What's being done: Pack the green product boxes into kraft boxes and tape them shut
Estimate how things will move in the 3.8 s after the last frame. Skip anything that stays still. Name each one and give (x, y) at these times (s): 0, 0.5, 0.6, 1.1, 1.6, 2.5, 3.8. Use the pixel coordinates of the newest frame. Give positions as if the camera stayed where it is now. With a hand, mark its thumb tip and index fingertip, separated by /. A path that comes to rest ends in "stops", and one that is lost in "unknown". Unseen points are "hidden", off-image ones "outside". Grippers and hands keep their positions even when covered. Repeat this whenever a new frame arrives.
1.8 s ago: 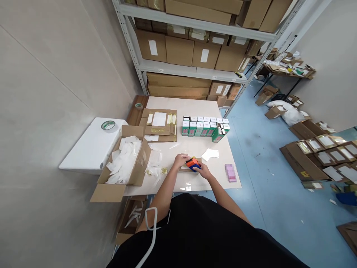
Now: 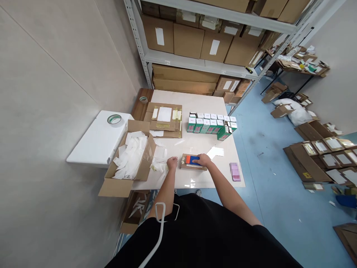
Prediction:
blue and orange tape dispenser: (193, 159) (193, 159) (193, 159) (193, 159) (200, 161) (211, 161) (201, 161)
right hand: (191, 161)/(195, 160) (191, 161)/(195, 160) (191, 161)/(196, 160) (190, 161)/(196, 160) (198, 162)/(204, 159) (209, 162)/(215, 163) (201, 161)/(206, 165)

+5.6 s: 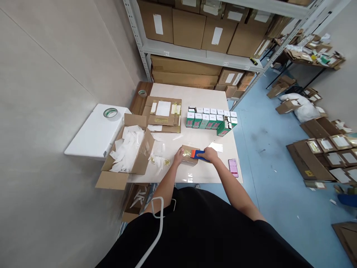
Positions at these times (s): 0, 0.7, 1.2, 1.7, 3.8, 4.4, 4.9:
small kraft box: (189, 156) (193, 155) (201, 158) (190, 155) (193, 160) stops
blue and orange tape dispenser: (199, 155) (211, 158) (226, 164) (207, 160) (206, 159) (215, 161) (223, 164)
left hand: (184, 149)/(183, 146) (187, 149)/(187, 147) (194, 151)/(193, 149) (182, 148)/(183, 148) (184, 154)/(182, 152) stops
right hand: (198, 155)/(204, 155) (210, 158)/(216, 160) (224, 163)/(230, 167) (206, 160)/(211, 164) (204, 158)/(210, 160) (213, 159)/(219, 162) (222, 163)/(228, 165)

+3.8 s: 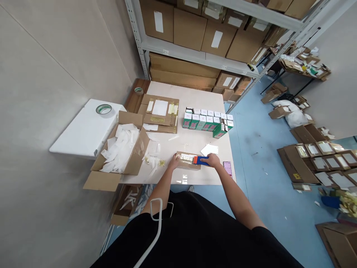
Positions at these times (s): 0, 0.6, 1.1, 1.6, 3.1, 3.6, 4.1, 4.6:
small kraft box: (189, 161) (189, 161) (189, 161) (183, 158) stops
blue and orange tape dispenser: (201, 160) (211, 162) (218, 166) (207, 163) (192, 156) (195, 157) (204, 162) (203, 165)
left hand: (179, 155)/(177, 153) (180, 156)/(178, 153) (180, 155)/(178, 153) (171, 154)/(171, 154) (181, 151)/(179, 149) (179, 152)/(176, 150) stops
right hand: (199, 159)/(206, 161) (209, 161)/(215, 164) (217, 165)/(223, 167) (207, 162)/(213, 166) (192, 155)/(198, 158) (195, 157)/(202, 159) (204, 161)/(210, 165) (203, 165)/(208, 165)

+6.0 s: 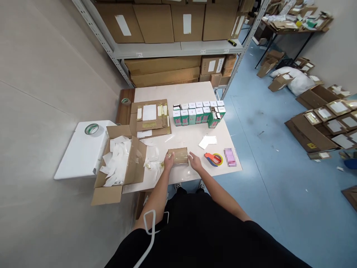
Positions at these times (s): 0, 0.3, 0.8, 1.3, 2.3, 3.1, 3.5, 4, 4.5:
small kraft box: (178, 156) (178, 155) (181, 143) (183, 143) (185, 148) stops
strip of white labels: (208, 141) (208, 141) (208, 141) (207, 139) (212, 139) (213, 137) (213, 137) (214, 136) (210, 136)
white shipping label: hidden hidden hidden hidden hidden hidden hidden (204, 139) (196, 130)
left hand: (173, 152)/(170, 151) (176, 152)/(171, 147) (176, 152)/(177, 149) (186, 155)/(184, 148) (197, 147)/(197, 143) (210, 137)/(210, 136) (207, 140)/(209, 141) (204, 140)/(205, 141) (199, 131)/(200, 131)
right hand: (189, 156)/(189, 152) (183, 155)/(189, 149) (192, 155)/(193, 147) (204, 143)/(207, 141) (213, 141)/(213, 145) (214, 148)/(213, 138) (217, 145)/(216, 137) (210, 139)/(208, 140) (211, 134)/(208, 134)

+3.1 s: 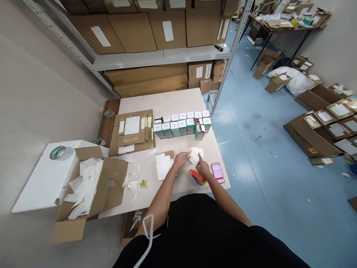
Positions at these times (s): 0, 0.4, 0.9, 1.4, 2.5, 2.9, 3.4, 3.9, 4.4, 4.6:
white shipping label: hidden hidden (184, 159) (172, 152) (175, 150) (176, 151) (180, 161) (179, 158) (171, 166) (161, 170)
left hand: (191, 156)/(192, 154) (188, 160)/(191, 160) (184, 161)/(185, 161) (175, 153)/(177, 152) (175, 157)/(175, 157) (176, 158)/(175, 160) (179, 158)/(172, 150) (172, 158)/(180, 156) (173, 169)/(173, 162) (157, 175)/(162, 177)
right hand: (198, 166)/(197, 155) (200, 164)/(200, 154) (190, 159)/(189, 160) (191, 154)/(189, 153) (188, 158)/(187, 158) (188, 160)/(187, 160) (186, 160)/(187, 160) (185, 161)/(185, 163) (176, 167)/(177, 168) (168, 172)/(169, 173)

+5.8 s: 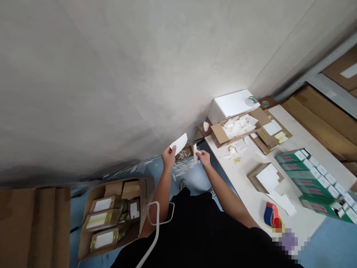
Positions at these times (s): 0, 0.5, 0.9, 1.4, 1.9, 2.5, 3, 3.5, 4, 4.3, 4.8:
small kraft box: (266, 179) (266, 179) (266, 179) (266, 179) (266, 179) (266, 179) (266, 179) (266, 179) (266, 179) (259, 172) (254, 167)
white shipping label: (179, 143) (162, 158) (204, 144) (269, 160) (287, 176) (274, 173) (271, 173) (268, 172) (264, 173) (260, 172) (252, 163)
white label backing paper: (195, 151) (181, 150) hidden hidden hidden hidden hidden hidden hidden hidden hidden
left hand: (175, 146)/(176, 146) (161, 158)/(163, 162) (201, 151)/(202, 147) (254, 171)/(256, 155) (280, 175)/(276, 172) (268, 172)/(267, 170) (266, 172)/(265, 170) (267, 172)/(263, 167) (262, 179)/(262, 172) (258, 177)/(258, 169) (252, 169)/(252, 161)
right hand: (196, 152)/(197, 154) (187, 147)/(188, 147) (206, 149)/(202, 153) (266, 164)/(262, 169) (284, 180)/(283, 188) (274, 180)/(278, 183) (272, 179)/(274, 180) (271, 176)/(273, 181) (266, 181)/(266, 179) (261, 183)/(262, 179) (256, 177)/(257, 177)

